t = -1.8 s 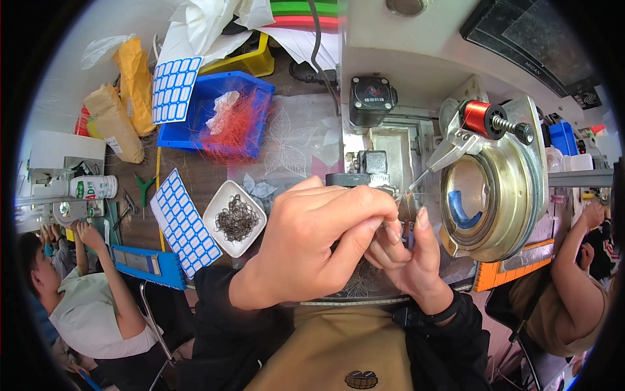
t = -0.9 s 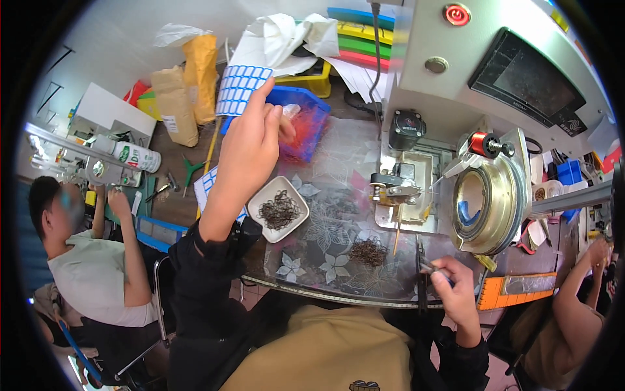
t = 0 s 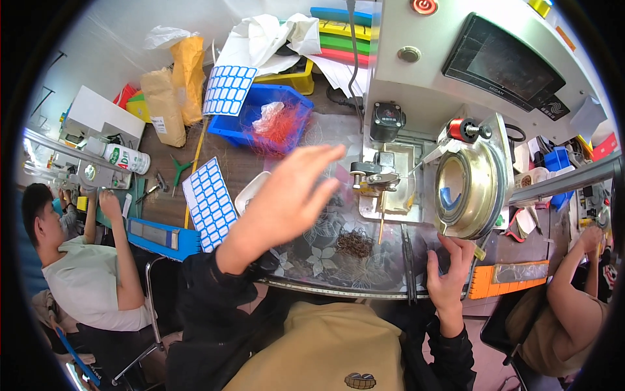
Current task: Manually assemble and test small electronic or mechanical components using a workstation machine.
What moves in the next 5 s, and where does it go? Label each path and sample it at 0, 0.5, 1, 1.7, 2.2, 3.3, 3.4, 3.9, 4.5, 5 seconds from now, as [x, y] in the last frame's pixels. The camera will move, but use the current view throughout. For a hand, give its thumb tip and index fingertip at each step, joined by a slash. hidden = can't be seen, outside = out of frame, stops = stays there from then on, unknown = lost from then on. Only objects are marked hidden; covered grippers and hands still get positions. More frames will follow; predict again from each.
white needle-tip glue bottle: hidden hidden hidden hidden hidden hidden hidden [570, 189] [514, 276] [480, 259]
left hand: [329, 184]/[337, 145] [365, 197]/[379, 157] [365, 197]/[376, 157] [350, 195]/[363, 148] [366, 242]/[372, 230] [364, 227]/[371, 227] [365, 224]/[371, 226] [366, 229]/[371, 227] [376, 234]/[379, 229] [384, 237]/[385, 229]
right hand: [436, 251]/[444, 237] [398, 214]/[401, 201] [409, 185]/[417, 180] [401, 197]/[410, 191] [386, 247]/[395, 240] [518, 234]/[521, 234] [558, 217]/[560, 217] [561, 190]/[569, 191] [509, 302]/[520, 256] [450, 296]/[494, 223]

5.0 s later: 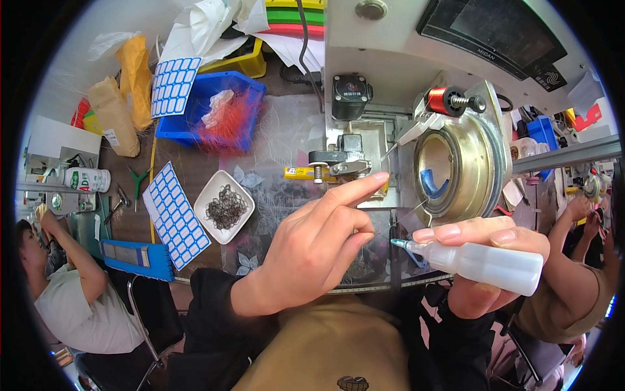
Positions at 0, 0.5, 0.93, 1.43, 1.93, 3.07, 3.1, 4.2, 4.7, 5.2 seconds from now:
white needle-tip glue bottle: [478, 265] [472, 266] [468, 268] [469, 277] [589, 187] hidden hidden hidden hidden hidden
long black hand tool: [394, 259] [394, 259] [394, 259] [394, 259] [394, 259] [394, 259] [394, 259] [410, 264] [456, 311] [438, 308]
left hand: [360, 234]/[360, 227] [360, 233]/[363, 226] [361, 233]/[361, 226] [360, 230]/[364, 225] [346, 229]/[347, 224] [349, 232]/[348, 224] [350, 234]/[349, 226] [354, 232]/[353, 226] [363, 230]/[365, 223] [364, 234]/[364, 226]
right hand: [444, 306]/[495, 222] [426, 308]/[482, 232] [449, 311]/[489, 230] [448, 316]/[476, 246] [594, 189]/[596, 179] [392, 284]/[372, 268] [391, 285]/[374, 270] [386, 251]/[393, 236] [405, 309]/[417, 274] [381, 306]/[404, 263]

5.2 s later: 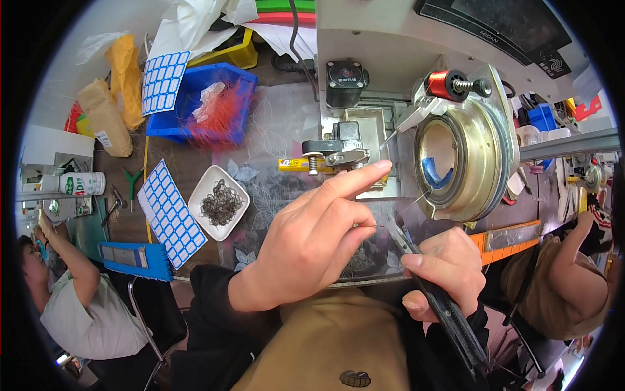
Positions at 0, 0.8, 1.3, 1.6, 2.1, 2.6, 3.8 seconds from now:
long black hand tool: [441, 303] [402, 320] [417, 316] [421, 303] [378, 254] [367, 264] [367, 264]
left hand: [362, 226]/[363, 218] [362, 226]/[359, 218] [358, 226]/[360, 219] [358, 223]/[360, 218] [349, 192]/[351, 183] [397, 162]/[398, 157] [402, 161]/[405, 154]
right hand: [382, 302]/[406, 256] [357, 300]/[383, 270] [366, 290]/[391, 259] [384, 281]/[397, 255] [402, 251]/[390, 230] [454, 177]/[459, 168] [480, 204]/[489, 200]

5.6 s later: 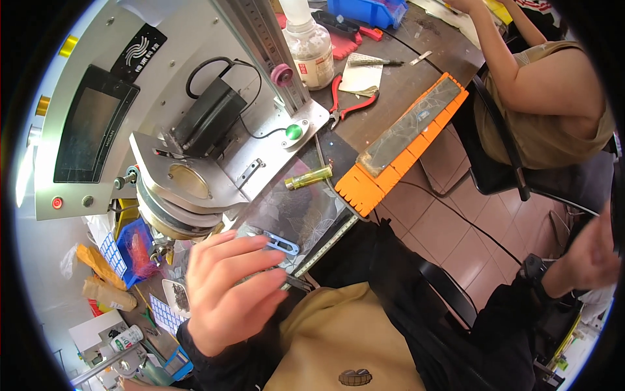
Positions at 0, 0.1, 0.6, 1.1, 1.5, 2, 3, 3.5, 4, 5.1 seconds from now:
left hand: [276, 283]/[274, 272] [311, 280]/[315, 253] [343, 270]/[356, 214] [352, 274]/[366, 219] [348, 273]/[366, 218] [347, 270]/[368, 216] outside [234, 371]/[241, 381] [241, 305]/[235, 300] [243, 296]/[240, 292]
right hand: [594, 216]/[601, 224] [569, 205]/[573, 203] [419, 173]/[419, 174] [410, 173]/[409, 172] [410, 173]/[410, 173] [425, 164]/[420, 163] [365, 265]/[360, 259] [317, 292]/[292, 286] [277, 285]/[250, 279] [284, 291]/[254, 288]

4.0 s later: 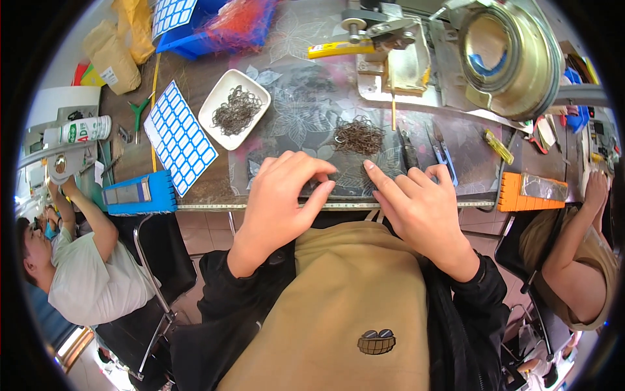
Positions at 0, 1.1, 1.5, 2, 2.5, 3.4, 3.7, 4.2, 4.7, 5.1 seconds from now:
left hand: [326, 184]/[329, 174] [338, 176]/[344, 170] [339, 177]/[352, 169] [327, 176]/[335, 170] [379, 173]/[391, 165] [390, 39]/[392, 39] [387, 29]/[390, 37] [331, 63]/[323, 86] [319, 25]/[334, 47] [313, 24]/[329, 45]
right hand: [385, 196]/[371, 167] [378, 206]/[357, 177] [373, 213]/[356, 181] [357, 212]/[339, 184] [398, 183]/[400, 182] [371, 167]/[380, 168] [373, 163]/[381, 165] [385, 111]/[384, 121] [414, 62]/[411, 78] [420, 54]/[417, 70]

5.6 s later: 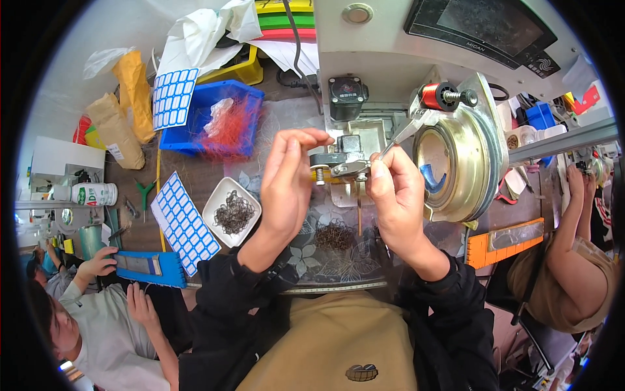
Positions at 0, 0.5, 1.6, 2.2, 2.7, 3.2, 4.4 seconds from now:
left hand: [295, 140]/[316, 140] [266, 145]/[296, 115] [256, 145]/[295, 121] [245, 143]/[279, 116] [192, 185]/[198, 136] unknown
right hand: [369, 164]/[374, 180] [356, 170]/[354, 178] unknown

